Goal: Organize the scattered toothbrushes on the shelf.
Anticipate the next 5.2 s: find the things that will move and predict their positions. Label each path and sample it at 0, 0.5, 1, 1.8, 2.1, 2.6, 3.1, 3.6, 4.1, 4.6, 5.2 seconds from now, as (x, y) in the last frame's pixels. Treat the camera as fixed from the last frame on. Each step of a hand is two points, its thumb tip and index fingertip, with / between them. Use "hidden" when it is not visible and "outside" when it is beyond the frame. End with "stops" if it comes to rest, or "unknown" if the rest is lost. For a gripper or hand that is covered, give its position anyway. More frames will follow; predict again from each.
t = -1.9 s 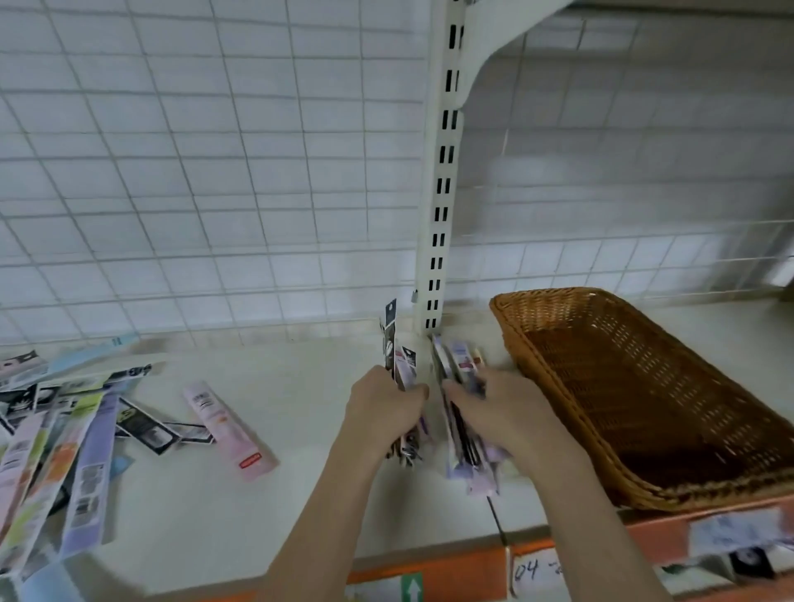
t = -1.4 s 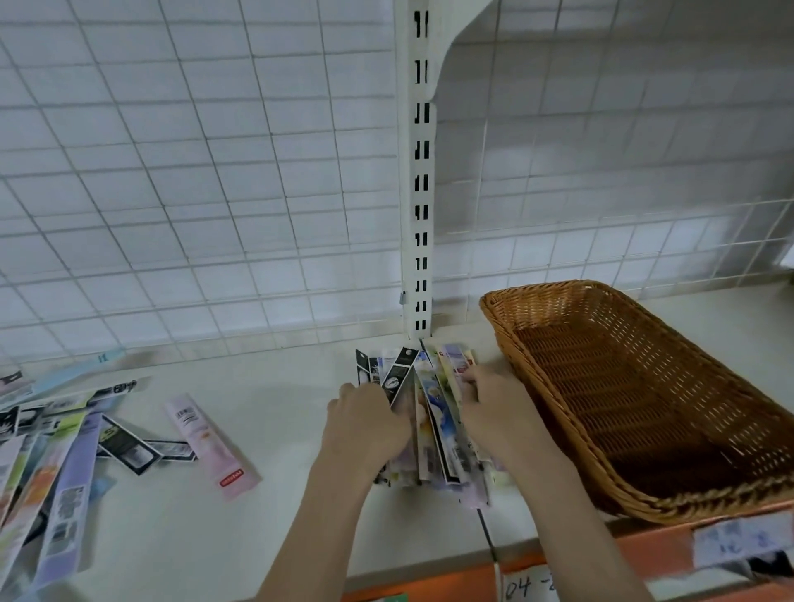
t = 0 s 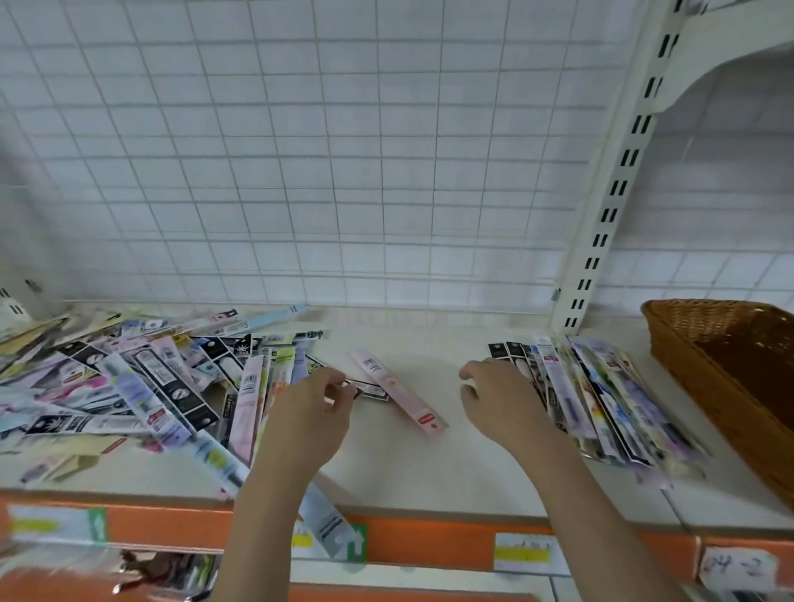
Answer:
pink-fronted bunch of toothbrush packets: (397, 391) (396, 392) (389, 355) (363, 343) (360, 367) (357, 362) (314, 381) (313, 377) (376, 369) (374, 361) (377, 342)
bunch of yellow, pink and black toothbrush packets: hidden hidden hidden (242, 408) (249, 412) (204, 321) (185, 356) (160, 359) (238, 356) (186, 328) (233, 347)
left hand: (346, 376)/(348, 371) (255, 392)/(258, 385) (252, 382)/(252, 370) (238, 372)/(224, 389) (264, 389)/(239, 421) (202, 318)/(221, 332) (210, 352)/(211, 368) (186, 354)/(158, 360) (266, 365)/(229, 382) (183, 347)/(193, 341) (243, 352)/(227, 370)
right hand: (468, 381)/(461, 372) (381, 376)/(409, 399) (398, 358)/(396, 364) (351, 357)/(363, 328) (349, 373)/(356, 377) (347, 370)/(351, 372) (276, 380)/(317, 399) (305, 386)/(317, 389) (358, 376)/(373, 377) (361, 357)/(363, 376) (369, 341)/(367, 358)

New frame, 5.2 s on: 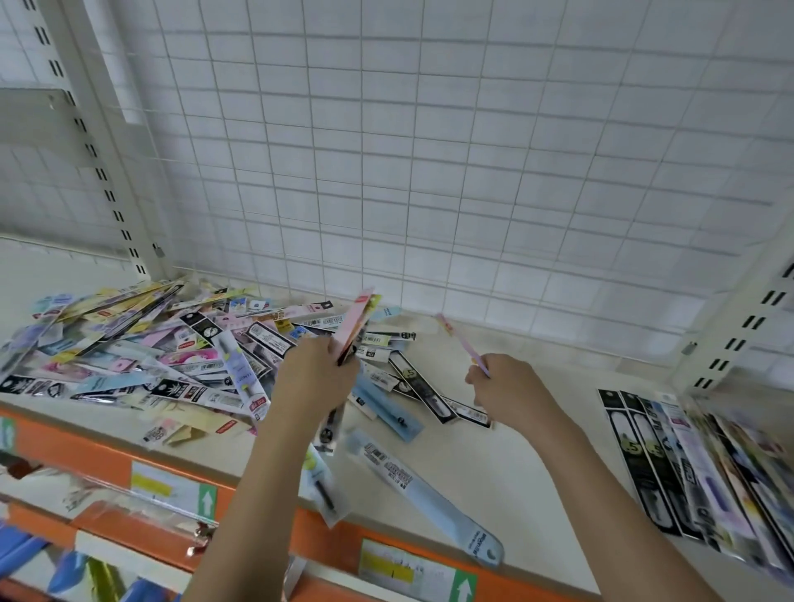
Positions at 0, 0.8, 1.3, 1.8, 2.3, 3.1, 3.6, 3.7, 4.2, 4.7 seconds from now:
pink-fronted bunch of toothbrush packets: (481, 366) (495, 364) (431, 376) (475, 384) (457, 406) (477, 392) (497, 377) (496, 375) (472, 397) (454, 399)
bunch of yellow, pink and black toothbrush packets: (345, 348) (309, 336) (269, 332) (299, 372) (284, 388) (295, 398) (308, 415) (308, 417) (328, 393) (225, 327)
long light blue toothbrush packet: (426, 496) (426, 496) (426, 496) (426, 496) (426, 496) (493, 442) hidden hidden hidden hidden
left hand: (351, 353)/(337, 370) (311, 332)/(323, 366) (285, 330)/(273, 369) (314, 375)/(293, 414) (294, 395)/(269, 436) (305, 409)/(278, 445) (317, 427)/(290, 451) (323, 429)/(290, 450) (336, 410)/(327, 390) (243, 325)/(230, 353)
right hand: (477, 365)/(469, 381) (493, 379)/(492, 372) (411, 391)/(439, 386) (470, 399)/(484, 407) (453, 413)/(461, 427) (465, 396)/(465, 411) (483, 366)/(485, 397) (476, 363)/(486, 409) (463, 413)/(472, 376) (445, 411)/(455, 423)

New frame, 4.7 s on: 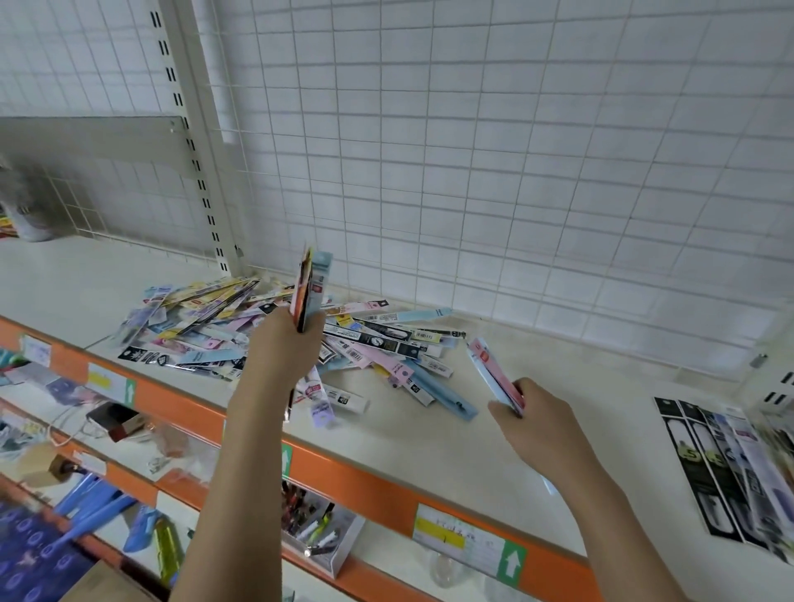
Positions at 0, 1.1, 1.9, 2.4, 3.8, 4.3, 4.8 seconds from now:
pink-fronted bunch of toothbrush packets: (505, 390) (493, 370) (371, 337) (425, 311) (499, 344) (466, 344) (442, 344)
bunch of yellow, pink and black toothbrush packets: (305, 310) (340, 319) (278, 326) (301, 327) (346, 348) (307, 300) (309, 302)
left hand: (321, 310)/(308, 334) (354, 312)/(370, 329) (311, 321)/(300, 321) (330, 322)/(316, 312) (359, 349)/(367, 367) (323, 311)/(296, 321) (312, 333)/(302, 334)
right hand: (496, 400)/(506, 412) (485, 382)/(494, 397) (376, 359)/(390, 355) (437, 321)/(435, 329) (489, 342)/(487, 342) (450, 359)/(464, 351) (442, 355)/(449, 367)

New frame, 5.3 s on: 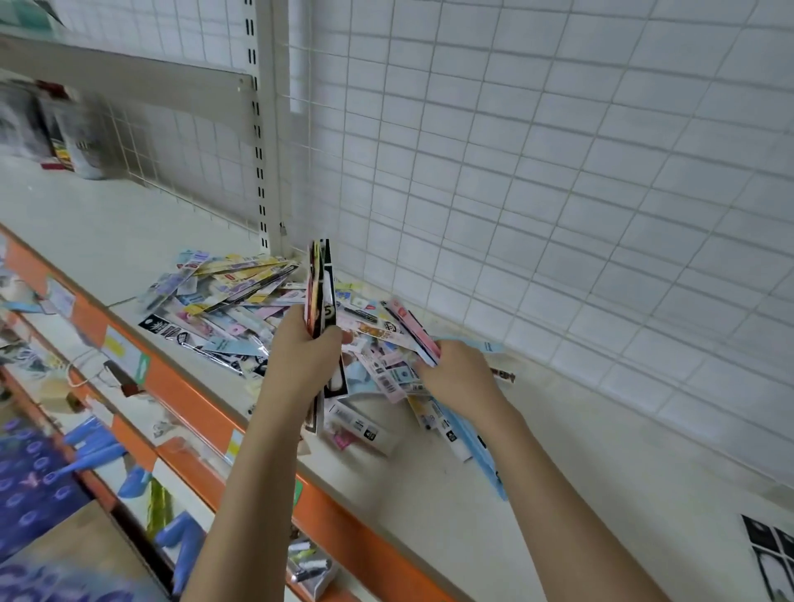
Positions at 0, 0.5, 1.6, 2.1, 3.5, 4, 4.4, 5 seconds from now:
pink-fronted bunch of toothbrush packets: (419, 343) (421, 350) (664, 449) outside outside stops
bunch of yellow, pink and black toothbrush packets: (320, 323) (323, 323) (571, 426) (714, 527) (784, 573) stops
left hand: (333, 328)/(335, 314) (352, 313)/(338, 327) (593, 481)/(580, 487) (753, 601)/outside (519, 460)/(507, 454) (312, 322)/(316, 332) (331, 300)/(334, 310) (389, 298)/(380, 306)
right hand: (412, 360)/(419, 371) (410, 364)/(423, 374) (652, 506)/(670, 521) outside (604, 523)/(587, 505) (402, 382)/(399, 381) (426, 380)/(422, 381) (491, 368)/(483, 371)

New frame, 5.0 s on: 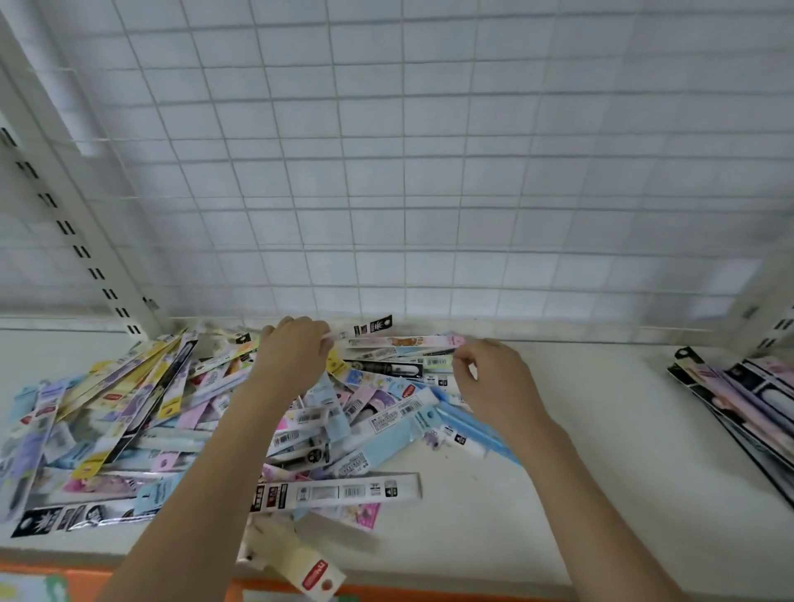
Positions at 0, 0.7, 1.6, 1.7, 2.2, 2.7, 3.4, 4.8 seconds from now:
bunch of black, white and green toothbrush packets: (337, 335) (284, 336) (393, 360) (390, 364) (361, 364) (332, 355) (325, 356) (472, 374)
bunch of pale pink and blue toothbrush packets: (407, 341) (413, 352) (545, 398) (547, 397) (534, 395) (487, 351) (449, 361) (572, 420)
left hand: (328, 332)/(321, 343) (276, 347)/(269, 356) (381, 365)/(379, 388) (376, 372)/(375, 393) (349, 376)/(343, 402) (320, 368)/(323, 384) (314, 371)/(306, 397) (504, 397)/(492, 421)
right hand: (463, 356)/(454, 360) (424, 348)/(408, 347) (540, 387)/(520, 385) (537, 388)/(522, 383) (532, 370)/(510, 379) (473, 363)/(478, 337) (445, 381)/(450, 385) (535, 426)/(544, 434)

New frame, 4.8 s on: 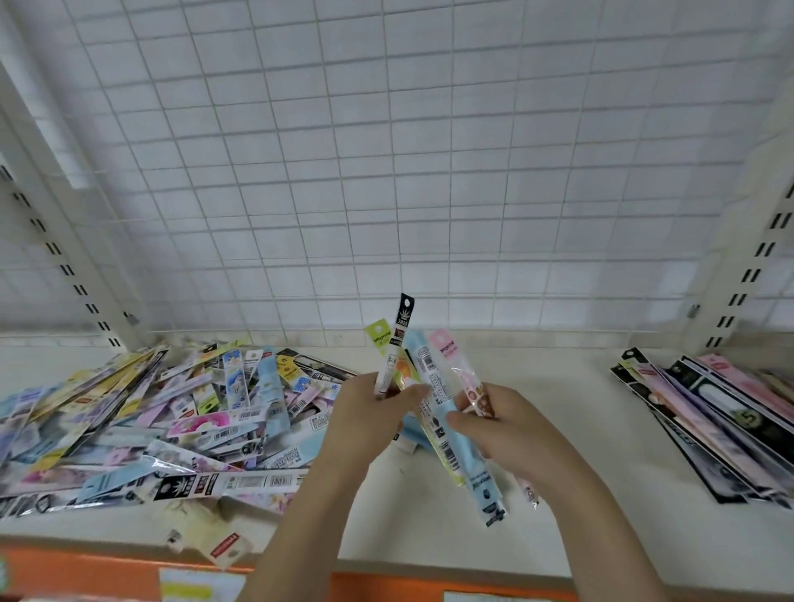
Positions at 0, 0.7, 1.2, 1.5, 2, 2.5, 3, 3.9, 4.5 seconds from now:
bunch of black, white and green toothbrush packets: (390, 366) (298, 406) (275, 407) (267, 398) (337, 407) (327, 308) (340, 393) (321, 325) (226, 366)
bunch of pale pink and blue toothbrush packets: (479, 407) (459, 398) (429, 403) (421, 394) (461, 399) (451, 385) (440, 407) (449, 369) (404, 402)
left hand: (422, 388)/(404, 409) (308, 385)/(324, 380) (279, 382)/(295, 378) (309, 384)/(281, 420) (343, 430)/(328, 430) (336, 294)/(342, 317) (319, 421)/(316, 416) (337, 330)/(346, 362) (248, 357)/(270, 366)
right hand: (451, 416)/(461, 424) (440, 381)/(470, 412) (424, 397)/(422, 403) (403, 390)/(423, 408) (440, 389)/(463, 416) (441, 389)/(454, 411) (434, 419)/(448, 432) (443, 375)/(445, 398) (401, 411)/(422, 416)

